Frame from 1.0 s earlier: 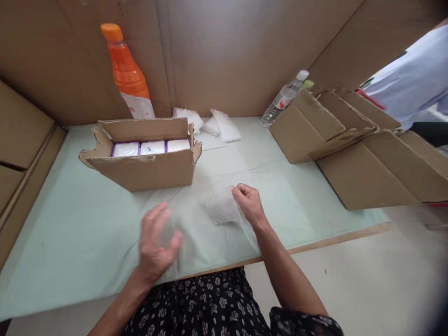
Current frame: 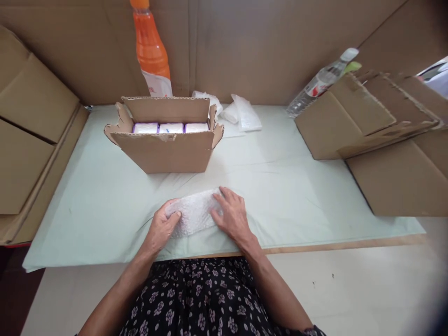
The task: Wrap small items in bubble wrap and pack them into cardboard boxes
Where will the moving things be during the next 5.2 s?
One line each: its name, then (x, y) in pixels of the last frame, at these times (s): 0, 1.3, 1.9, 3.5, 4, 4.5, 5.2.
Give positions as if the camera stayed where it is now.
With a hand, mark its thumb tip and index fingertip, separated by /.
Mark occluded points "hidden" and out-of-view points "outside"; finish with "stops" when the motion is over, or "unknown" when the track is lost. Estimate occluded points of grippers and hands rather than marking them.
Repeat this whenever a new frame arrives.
cardboard box of purple-and-white tissue packs: (167, 139) (173, 138) (202, 139) (202, 139) (202, 139) (202, 139) (224, 143)
bubble wrap sheet: (195, 212) (197, 204) (200, 207) (202, 116) (203, 129) (204, 120) (224, 138)
left hand: (182, 210)/(183, 202) (151, 162)/(146, 154) (189, 201)/(188, 195) (158, 125)/(160, 132) (155, 98)/(157, 107) (164, 110)/(168, 104) (182, 168)/(166, 143)
right hand: (213, 206)/(213, 196) (204, 161)/(205, 149) (208, 196)/(207, 181) (247, 116)/(243, 127) (234, 131)/(246, 131) (242, 99)/(245, 111) (242, 160)/(249, 157)

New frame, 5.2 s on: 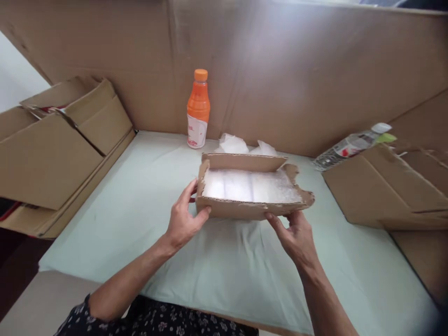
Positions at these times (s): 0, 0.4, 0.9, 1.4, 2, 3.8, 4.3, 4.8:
cardboard box of purple-and-white tissue packs: (249, 190) (147, 162) (133, 128) (130, 130) stops
bubble wrap sheet: (249, 186) (147, 155) (135, 117) (132, 106) stops
long bubble wrap strip: (271, 160) (271, 160) (271, 160) (271, 160) (271, 160) (271, 160) (300, 159) (285, 207)
left hand: (205, 205)/(194, 178) (143, 205)/(124, 188) (145, 167)/(135, 159) (143, 170)/(140, 163) (165, 191)/(162, 186) unknown
right hand: (264, 210)/(271, 207) (173, 176)/(178, 159) (140, 161)/(153, 147) (144, 171)/(147, 161) (289, 214)/(286, 202) (256, 175)/(251, 171) (303, 175)/(306, 167) (250, 237)/(255, 217)

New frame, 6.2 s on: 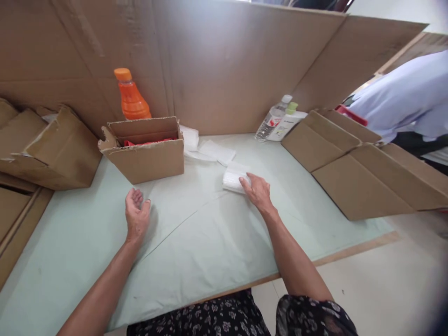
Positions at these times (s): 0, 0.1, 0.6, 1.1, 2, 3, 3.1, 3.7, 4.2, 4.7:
long bubble wrap strip: (235, 181) (228, 187) (213, 201) (210, 203) (204, 207) (200, 205) (197, 205) (197, 205) (194, 228) (197, 217)
left hand: (148, 198)/(135, 187) (154, 206)/(143, 195) (178, 213)/(171, 200) (173, 215)/(170, 200) (184, 234)/(189, 224) (180, 230)/(188, 222) (180, 230)/(187, 226) (179, 230)/(185, 220) (187, 252)/(193, 230) (187, 239)/(190, 223)
right hand: (240, 180)/(241, 177) (247, 184)/(243, 187) (193, 234)/(188, 222) (241, 189)/(241, 187) (204, 217)/(203, 209) (207, 208)/(203, 207) (204, 221)/(199, 221) (202, 239)/(197, 228) (203, 250)/(198, 240) (202, 250)/(194, 241)

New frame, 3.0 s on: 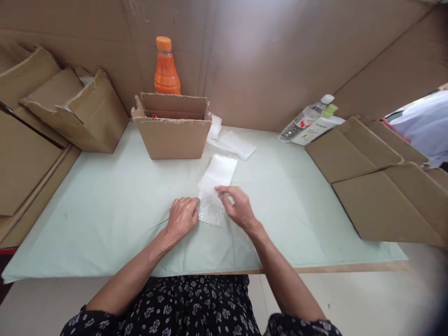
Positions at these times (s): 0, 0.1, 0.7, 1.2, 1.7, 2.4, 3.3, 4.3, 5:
cardboard box of red snack packets: (174, 128) (174, 128) (174, 128) (174, 128) (174, 128) (174, 128) (174, 128) (177, 132) (168, 158)
long bubble wrap strip: (216, 189) (212, 189) (213, 189) (208, 206) (210, 199) (208, 201) (198, 230) (231, 194) (174, 167)
left hand: (190, 210)/(198, 205) (191, 210)/(197, 208) (190, 209)/(196, 202) (196, 229)/(204, 212) (197, 219)/(201, 205) (191, 217)/(187, 203) (193, 248)/(204, 230) (157, 142)/(167, 141) (138, 185)/(148, 181)
right hand: (222, 193)/(218, 192) (216, 205)/(211, 205) (210, 222)/(207, 211) (211, 231)/(208, 222) (209, 231)/(202, 222) (212, 219)/(208, 211) (208, 228)/(209, 209) (239, 201)/(235, 195) (187, 168)/(186, 165)

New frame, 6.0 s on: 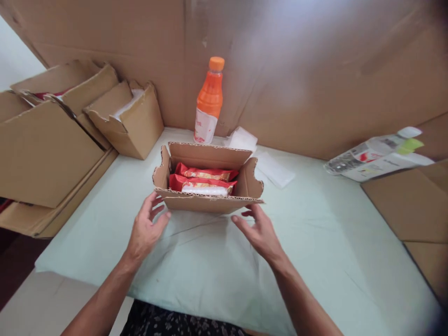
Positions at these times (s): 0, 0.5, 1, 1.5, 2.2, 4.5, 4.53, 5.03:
cardboard box of red snack packets: (206, 182) (187, 187) (85, 181) (99, 171) stops
long bubble wrap strip: (205, 190) (192, 195) (105, 174) (107, 168) hidden hidden hidden hidden
cardboard box holding a white carton: hidden hidden hidden hidden hidden outside outside (276, 245)
left hand: (169, 208)/(160, 189) (164, 244)/(149, 220) (111, 237)/(79, 223) (119, 219)/(98, 206) (184, 209)/(186, 197) (213, 194)/(217, 187) (214, 196)/(218, 188) (197, 242)/(203, 222)
right hand: (242, 210)/(244, 201) (212, 201)/(216, 188) (133, 201)/(134, 176) (130, 200)/(131, 180) (222, 169)/(218, 158) unknown

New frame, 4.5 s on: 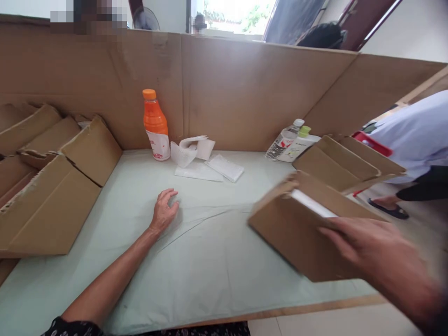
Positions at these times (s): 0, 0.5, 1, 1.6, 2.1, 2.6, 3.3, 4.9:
cardboard box holding a white carton: (315, 229) (227, 226) (220, 217) (184, 185) (183, 186) (176, 184) (177, 179) (182, 171)
folded bubble wrap piece: (196, 149) (196, 149) (196, 149) (196, 149) (231, 150) (237, 203) stops
bubble wrap strip: (226, 168) (226, 168) (226, 168) (226, 168) (226, 168) (226, 168) (226, 168) (202, 267)
left hand: (175, 201)/(177, 193) (159, 247)/(164, 227) (172, 245)/(169, 223) (158, 211)/(154, 205) (158, 210)/(155, 206) (157, 211)/(152, 208) (158, 207)/(154, 204) (197, 275)/(194, 250)
right hand: (305, 229)/(307, 232) (283, 241)/(280, 234) (232, 253)/(233, 247) (224, 172)/(221, 168) (233, 162)/(231, 161) (260, 212)/(257, 206) (214, 195)/(205, 190) (210, 223)/(208, 215)

